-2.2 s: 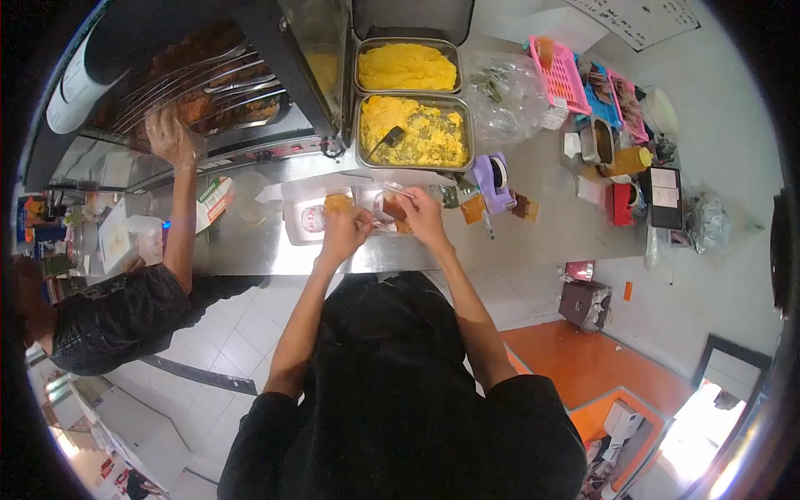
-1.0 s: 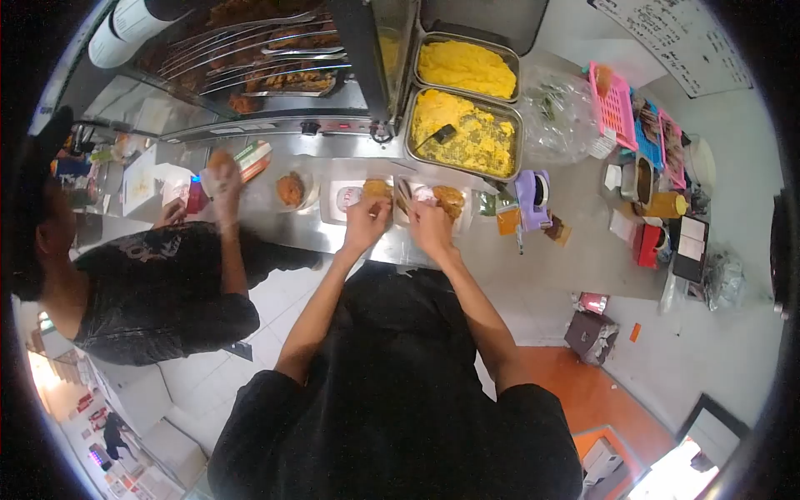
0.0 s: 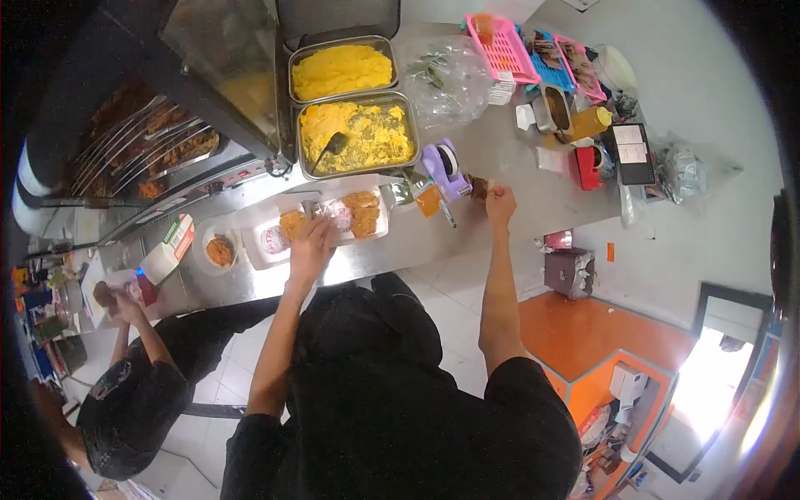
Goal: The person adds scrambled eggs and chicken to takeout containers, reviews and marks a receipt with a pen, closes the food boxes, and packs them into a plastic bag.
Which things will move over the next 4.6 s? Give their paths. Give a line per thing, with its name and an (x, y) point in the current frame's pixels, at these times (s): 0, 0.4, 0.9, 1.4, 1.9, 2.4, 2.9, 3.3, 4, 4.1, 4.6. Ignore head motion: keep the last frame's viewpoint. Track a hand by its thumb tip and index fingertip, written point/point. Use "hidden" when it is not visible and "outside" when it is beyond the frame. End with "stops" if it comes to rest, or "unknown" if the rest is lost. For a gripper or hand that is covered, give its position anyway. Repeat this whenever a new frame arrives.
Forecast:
brown sauce packet: (480, 187) (478, 185) (481, 179) (274, 235) (250, 240) stops
green sauce packet: (400, 192) (400, 192) (400, 192) (400, 192) (400, 192) (403, 190) (333, 236) (292, 224) (266, 226) stops
green sauce packet: (418, 182) (418, 182) (418, 182) (418, 182) (418, 182) (411, 186) (346, 237) (304, 225) (322, 221) stops
left hand: (329, 228)/(329, 220) (289, 262)/(286, 257) (269, 279)/(265, 273) (253, 262)/(245, 254) (257, 246)/(254, 237) (272, 244)/(265, 234) (328, 242)/(328, 231) (278, 221)/(278, 217) (272, 242)/(265, 233) (289, 233)/(285, 224) (307, 145)/(303, 149)
right hand: (487, 184)/(495, 182) (483, 181)/(486, 176) (477, 169)/(488, 173) (271, 229)/(273, 223) (315, 233)/(315, 223) (404, 193)/(409, 180) (339, 240)/(338, 231) (306, 225)/(309, 225) (328, 222)/(326, 206) (328, 220)/(325, 204) (331, 155)/(332, 154)

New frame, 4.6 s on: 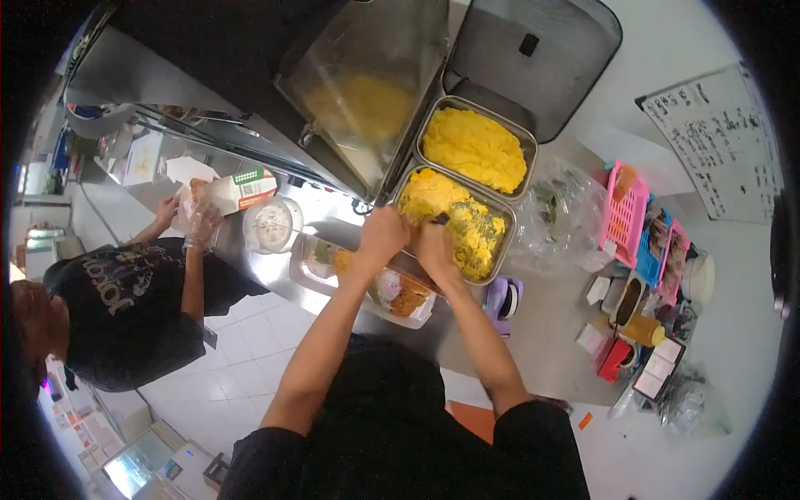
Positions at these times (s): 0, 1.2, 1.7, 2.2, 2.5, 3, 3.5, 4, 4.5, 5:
black serving spoon: (439, 220) (413, 233) (402, 238) (453, 240) (445, 326) (417, 311) (422, 313) (438, 195) (430, 208) (439, 219)
left hand: (402, 217)/(396, 214) (386, 232)/(393, 236) (385, 222)/(401, 227) (365, 288)/(367, 284) (387, 323)/(383, 319) (391, 309)/(406, 315) (391, 317)/(395, 332) (391, 225)/(389, 221) (383, 224)/(379, 221) (385, 239)/(382, 237)
right hand: (418, 230)/(420, 229) (426, 241)/(427, 246) (419, 238)/(419, 233) (464, 252)/(463, 265) (458, 331)/(453, 340) (422, 336)/(421, 326) (420, 338)/(422, 331) (445, 211)/(445, 209) (443, 218)/(449, 219) (450, 234)/(449, 235)

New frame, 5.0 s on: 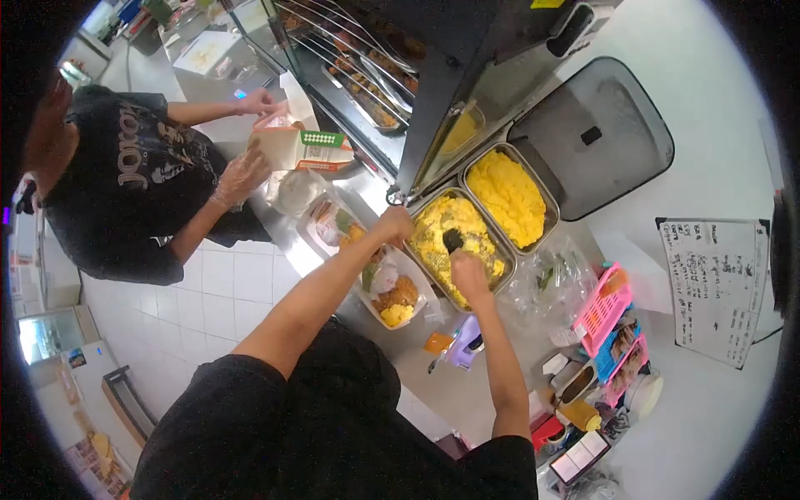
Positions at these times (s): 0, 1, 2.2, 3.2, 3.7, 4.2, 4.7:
black serving spoon: (452, 241) (473, 262) (428, 260) (351, 253) (351, 252) (355, 251) (348, 259)
left hand: (398, 236)/(396, 233) (420, 223)/(413, 229) (316, 263)/(315, 274) (318, 247)/(331, 256) stops
right hand: (457, 258)/(455, 259) (480, 267)/(474, 267) (432, 268)/(429, 277) (343, 272)/(344, 265) (344, 269)/(345, 263) (350, 270)/(350, 265) (343, 273)/(347, 268)

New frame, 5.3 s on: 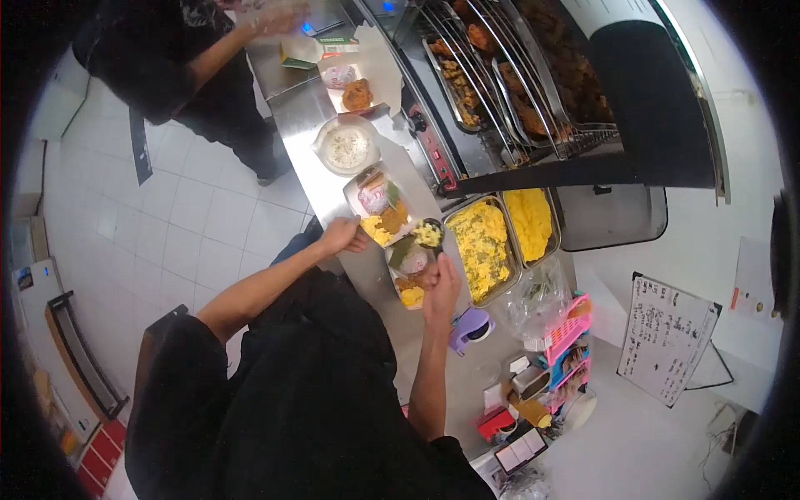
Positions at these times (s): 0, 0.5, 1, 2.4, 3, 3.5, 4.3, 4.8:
black serving spoon: (431, 235) (506, 262) (487, 271) stops
paper receipt: hidden hidden hidden outside (428, 352) (413, 350) (299, 280) (254, 259)
orange sauce packet: (440, 327) (440, 327) (440, 327) (440, 327) (440, 327) (448, 353) (385, 241) (357, 101)
left hand: (358, 211)/(361, 225) (326, 214)/(327, 229) (328, 214)/(326, 220) outside (405, 356)/(436, 345) (399, 360)/(423, 329) (292, 298)/(291, 259) (258, 278)/(243, 238)
right hand: (442, 254)/(436, 255) (498, 280)/(501, 272) (488, 287)/(496, 281) (406, 324)/(404, 329) (440, 343)/(446, 344) (456, 363)/(455, 359) (392, 238)/(394, 233) (363, 107)/(362, 107)

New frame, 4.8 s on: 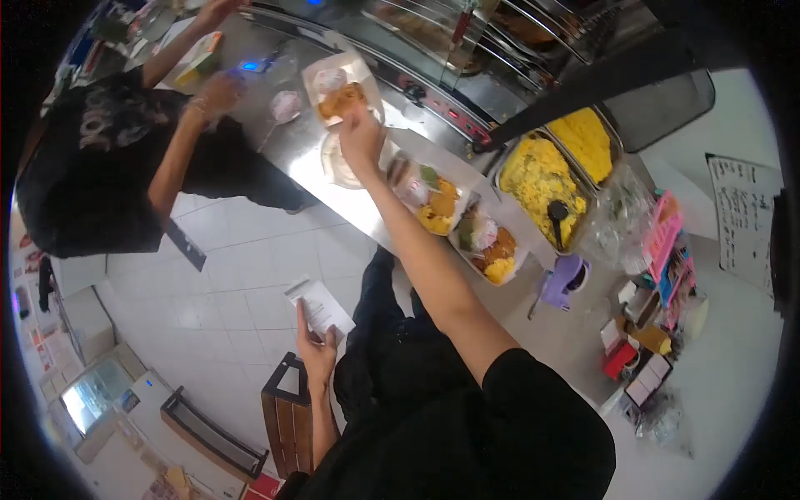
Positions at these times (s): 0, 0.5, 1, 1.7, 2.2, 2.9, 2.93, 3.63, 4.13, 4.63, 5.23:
paper receipt: (320, 310) (378, 288) (381, 307) (339, 325) (354, 312) (424, 320) (427, 319) (463, 326) (475, 328) (498, 335) (523, 290)
green sauce packet: hidden hidden (625, 206) (339, 138) (348, 96) stops
left hand: (332, 325)/(300, 296) (382, 303)/(365, 267) (384, 320)/(368, 292) (349, 329)/(330, 310) (360, 317)/(345, 297) (424, 329)/(422, 305) (428, 329)/(426, 305) (461, 336)/(464, 312) (471, 333)/(475, 310) (490, 344)/(504, 320) (510, 303)/(521, 280)
right hand: (346, 110)/(345, 109) (632, 264)/(630, 262) (626, 217)/(633, 216) (357, 173)/(371, 149) outside (594, 482)/(595, 477) (601, 482)/(602, 477) (592, 496)/(592, 489) (538, 270)/(546, 266) (527, 267)/(528, 265) (570, 304)/(568, 303)

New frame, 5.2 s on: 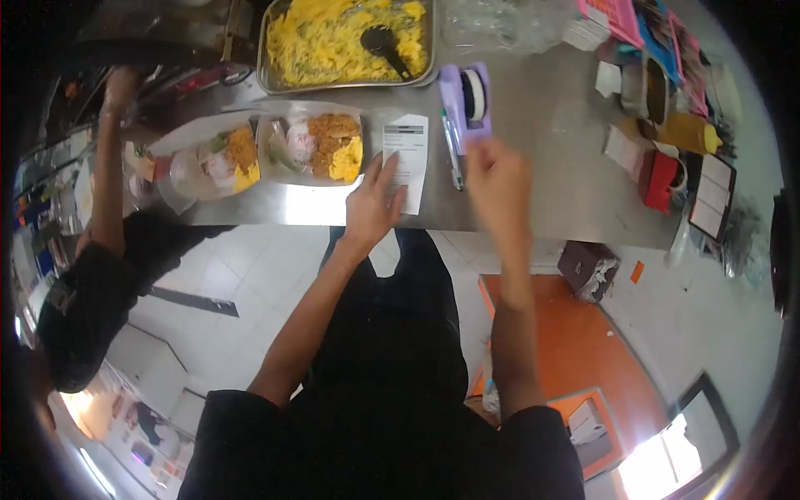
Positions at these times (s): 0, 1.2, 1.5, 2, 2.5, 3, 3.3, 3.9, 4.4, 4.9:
green pen: (451, 149) (415, 180) (413, 188) (411, 192) (410, 199) (409, 209) (402, 213) (407, 207) (414, 210) (405, 227)
left hand: (402, 186)/(390, 151) (398, 191)/(377, 168) (398, 191)/(377, 167) (399, 191)/(378, 166) (399, 192)/(376, 168) (400, 203)/(377, 166) (398, 205)/(378, 165) (403, 202)/(377, 165) (403, 206)/(378, 166) (406, 209)/(381, 167)
right hand: (466, 137)/(475, 137) (403, 170)/(408, 164) (405, 175)/(411, 168) (401, 181)/(406, 174) (404, 188)/(409, 181) (402, 199)/(406, 190) (392, 204)/(398, 196) (396, 199)/(402, 190) (400, 205)/(406, 195) (400, 216)/(405, 206)

